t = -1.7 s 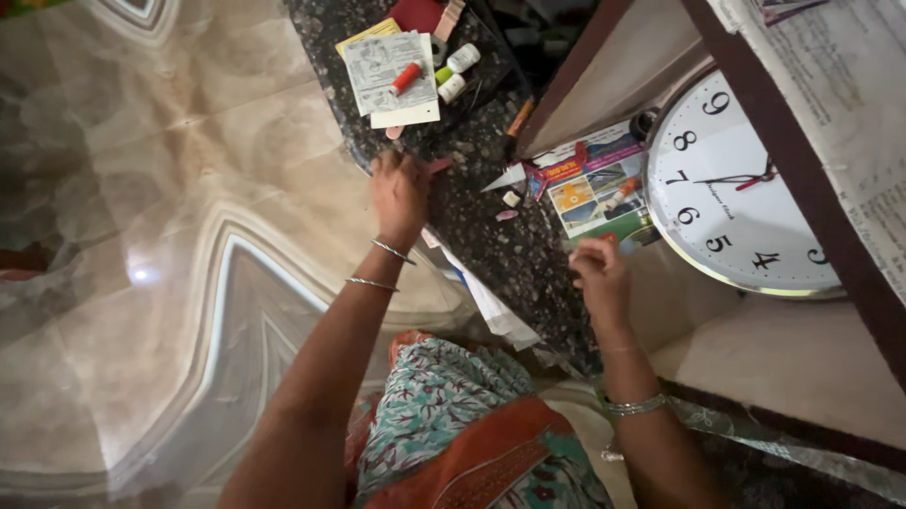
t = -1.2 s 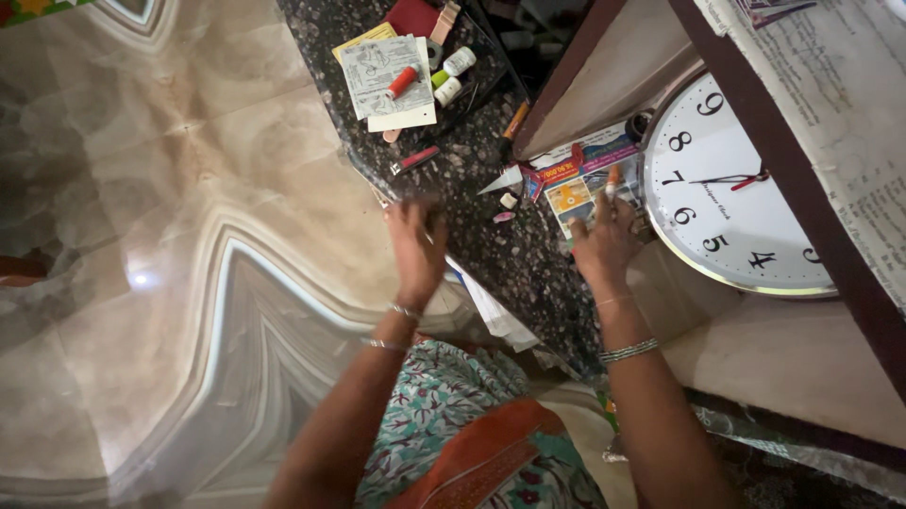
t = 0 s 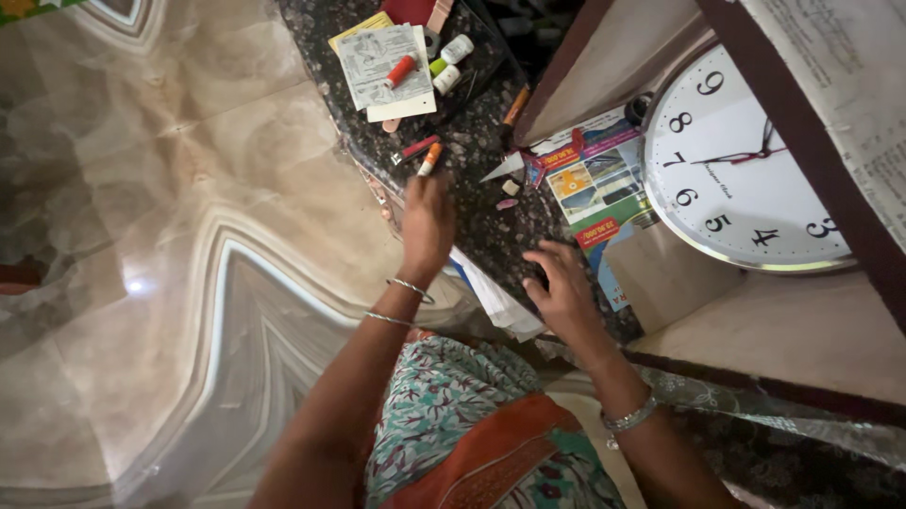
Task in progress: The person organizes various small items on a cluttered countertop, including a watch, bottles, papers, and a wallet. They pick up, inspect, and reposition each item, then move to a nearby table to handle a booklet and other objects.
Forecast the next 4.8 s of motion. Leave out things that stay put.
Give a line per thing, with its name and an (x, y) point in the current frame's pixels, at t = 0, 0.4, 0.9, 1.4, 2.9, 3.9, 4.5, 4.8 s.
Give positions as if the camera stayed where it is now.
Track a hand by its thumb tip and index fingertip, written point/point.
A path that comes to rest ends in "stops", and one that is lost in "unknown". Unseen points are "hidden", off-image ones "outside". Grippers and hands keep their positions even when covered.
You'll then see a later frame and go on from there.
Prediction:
white pointed glue tube: (505, 165) (505, 165) (504, 188) (544, 174) (538, 150) stops
blue and pink sachet: (534, 168) (534, 168) (516, 184) (498, 201) (514, 189) (574, 145) stops
small white block: (510, 187) (510, 187) (523, 192) (535, 197) hidden hidden hidden hidden
left hand: (447, 198)/(447, 172) (495, 229)/(479, 173) (488, 219)/(476, 180) (480, 214)/(477, 183) (481, 190)/(482, 183) (477, 193)/(481, 166) (475, 209)/(474, 175) (470, 212)/(468, 175)
right hand: (528, 282)/(529, 256) (533, 209)/(546, 168) (496, 199)/(511, 176) (540, 186)/(539, 177) (503, 200)/(515, 195) (499, 220)/(514, 163) (487, 198)/(502, 182) (518, 183)/(526, 190)

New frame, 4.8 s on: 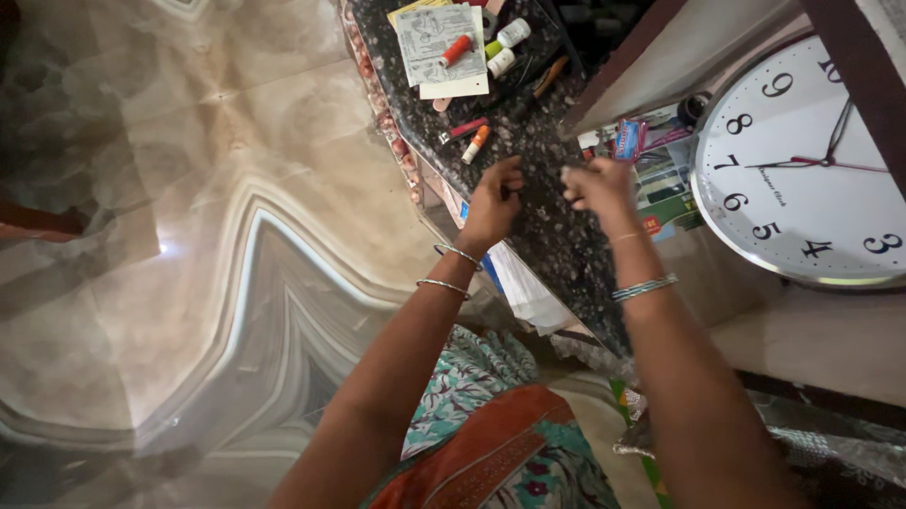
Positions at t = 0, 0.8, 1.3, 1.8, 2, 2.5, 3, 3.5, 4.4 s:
black hair clip: (555, 169) (616, 152) stops
left hand: (513, 197)/(515, 160) (513, 190)/(514, 163) (510, 173)/(515, 167) (604, 172)/(608, 132) (585, 218)/(591, 205) (505, 275)/(514, 266) (512, 272)/(519, 264) (479, 283)/(486, 274) (471, 160)/(460, 153)
right hand: (565, 171)/(572, 180) (549, 205)/(559, 207) (587, 196)/(587, 200) (648, 192)/(646, 176) (630, 197)/(644, 178) (572, 195)/(575, 176) (541, 213)/(542, 212) (601, 145)/(600, 148) (562, 252)/(561, 247)

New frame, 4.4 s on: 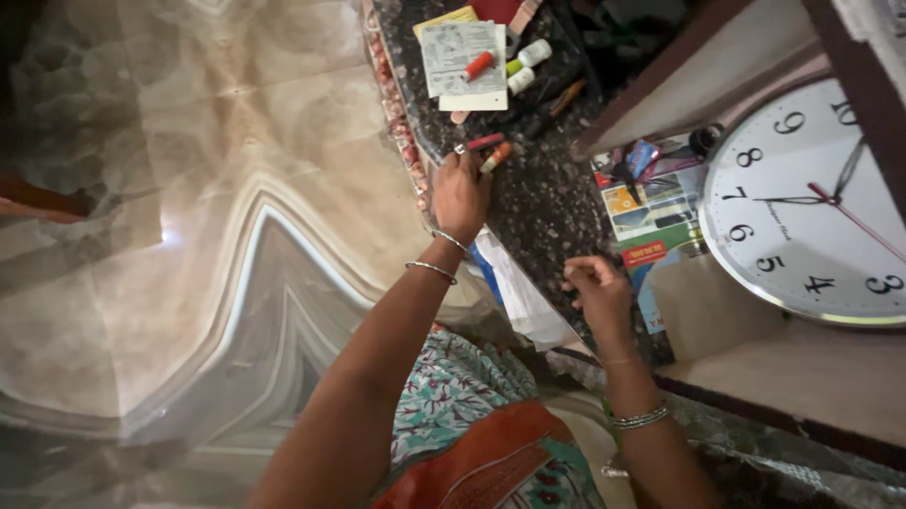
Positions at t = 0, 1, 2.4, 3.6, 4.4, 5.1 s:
red nail clipper: (480, 143) (491, 137) (519, 155) (533, 186) (644, 201) hidden
orange and white lip balm tube: (495, 157) (653, 182) stops
red thread spool: (477, 65) (477, 65) (522, 107) (644, 166) stops
left hand: (485, 172)/(476, 164) (482, 156)/(476, 130) (512, 122)/(510, 113) (518, 199)/(517, 191) (555, 281)/(560, 254) (529, 228)/(531, 205)
right hand: (570, 268)/(568, 263) (641, 194)/(673, 181) (576, 253)/(578, 242) (600, 259)/(606, 244) (642, 208)/(662, 191) (641, 204)/(664, 191)

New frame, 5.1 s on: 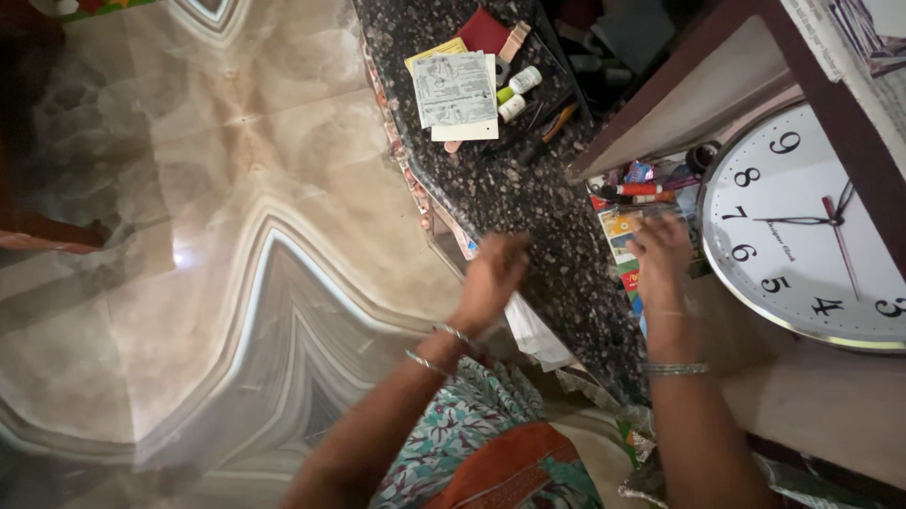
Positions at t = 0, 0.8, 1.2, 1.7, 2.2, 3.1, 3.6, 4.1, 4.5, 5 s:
printed paper leaflet: (453, 89) (454, 85) (437, 84) (541, 289) (651, 330) (709, 338) stops
cream paper card: (467, 130) (467, 130) (467, 130) (467, 130) (467, 130) (467, 130) (467, 130) (457, 95) (561, 310) (667, 365)
left hand: (522, 260)/(523, 237) (430, 115)/(421, 125) (417, 112)/(421, 117) (503, 305)/(508, 307) (607, 344)/(615, 345) (687, 353)/(668, 370) (488, 160)/(481, 151) (427, 129)/(423, 123) (484, 309)/(489, 305) (575, 363)/(581, 349)
right hand: (638, 228)/(661, 214) (615, 283)/(625, 266) (612, 283)/(622, 265) (564, 326)/(551, 325) (652, 370)/(651, 370) (673, 414)/(655, 400) (613, 333)/(598, 327) (590, 319)/(574, 316) (566, 375)/(552, 364) (637, 390)/(629, 393)

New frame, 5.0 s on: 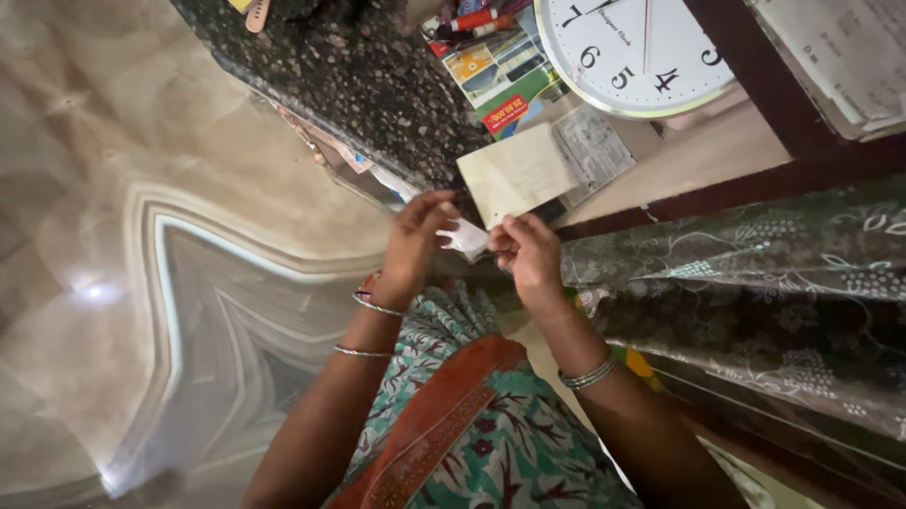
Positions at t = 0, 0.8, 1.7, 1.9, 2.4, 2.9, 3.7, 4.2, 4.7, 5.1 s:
cream paper card: (518, 174) (561, 158) (584, 152) (589, 151) (602, 143) stops
yellow booklet: (241, 4) (241, 4) (241, 4) (241, 4) (241, 4) outside outside (506, 161) (565, 155) (567, 158)
left hand: (442, 210)/(449, 197) (490, 203)/(483, 177) (558, 191)/(558, 139) (562, 198)/(560, 135) (481, 163)/(477, 119) outside (247, 42)/(236, 32) (468, 177)/(466, 165) (530, 168)/(530, 163) (527, 170)/(513, 156)
right hand: (511, 217)/(506, 224) (551, 196)/(537, 198) (554, 228)/(538, 230) (570, 227)/(552, 228) (512, 208)/(498, 213) (456, 167)/(445, 174) (469, 172)/(456, 182) (521, 200)/(515, 205) (547, 228)/(531, 228) (550, 227)/(531, 233)

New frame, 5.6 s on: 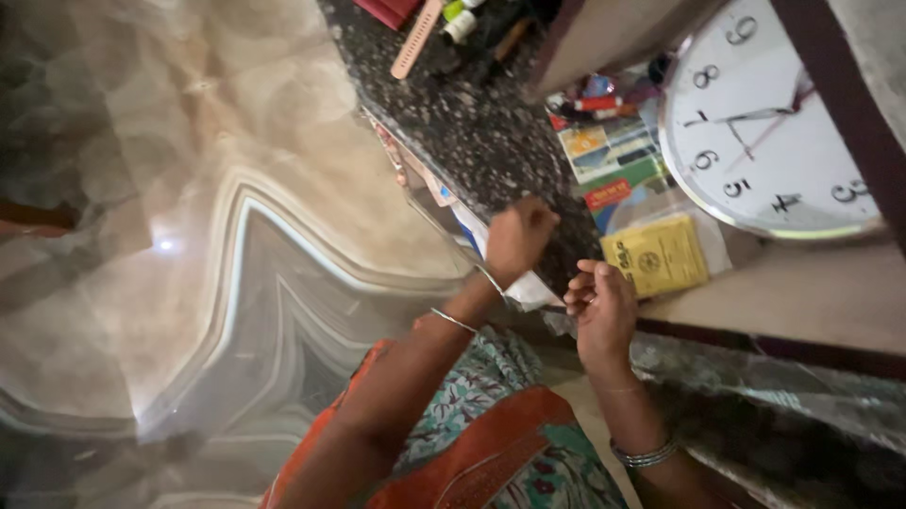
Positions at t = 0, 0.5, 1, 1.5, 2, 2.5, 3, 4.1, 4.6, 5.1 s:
dark red wallet: (388, 10) outside outside (530, 196) (647, 264) (667, 267) stops
smartwatch with pink strap: (418, 35) (418, 35) (418, 35) (418, 35) (418, 35) (418, 35) (418, 35) outside (381, 3) (499, 222)
left hand: (553, 215)/(545, 215) (395, 21)/outside outside (488, 214)/(489, 204) (619, 266)/(619, 241) (623, 272)/(595, 237) (598, 232)/(587, 202) outside (364, 13)/(368, 18) (469, 236)/(475, 238)
right hand: (608, 267)/(584, 267) (576, 232)/(558, 234) (575, 235)/(555, 236) (575, 268)/(557, 272) (640, 331)/(621, 333) (639, 335)/(622, 337) (628, 308)/(609, 311) (570, 245)/(554, 249) (561, 255)/(546, 258) (573, 285)/(592, 255)

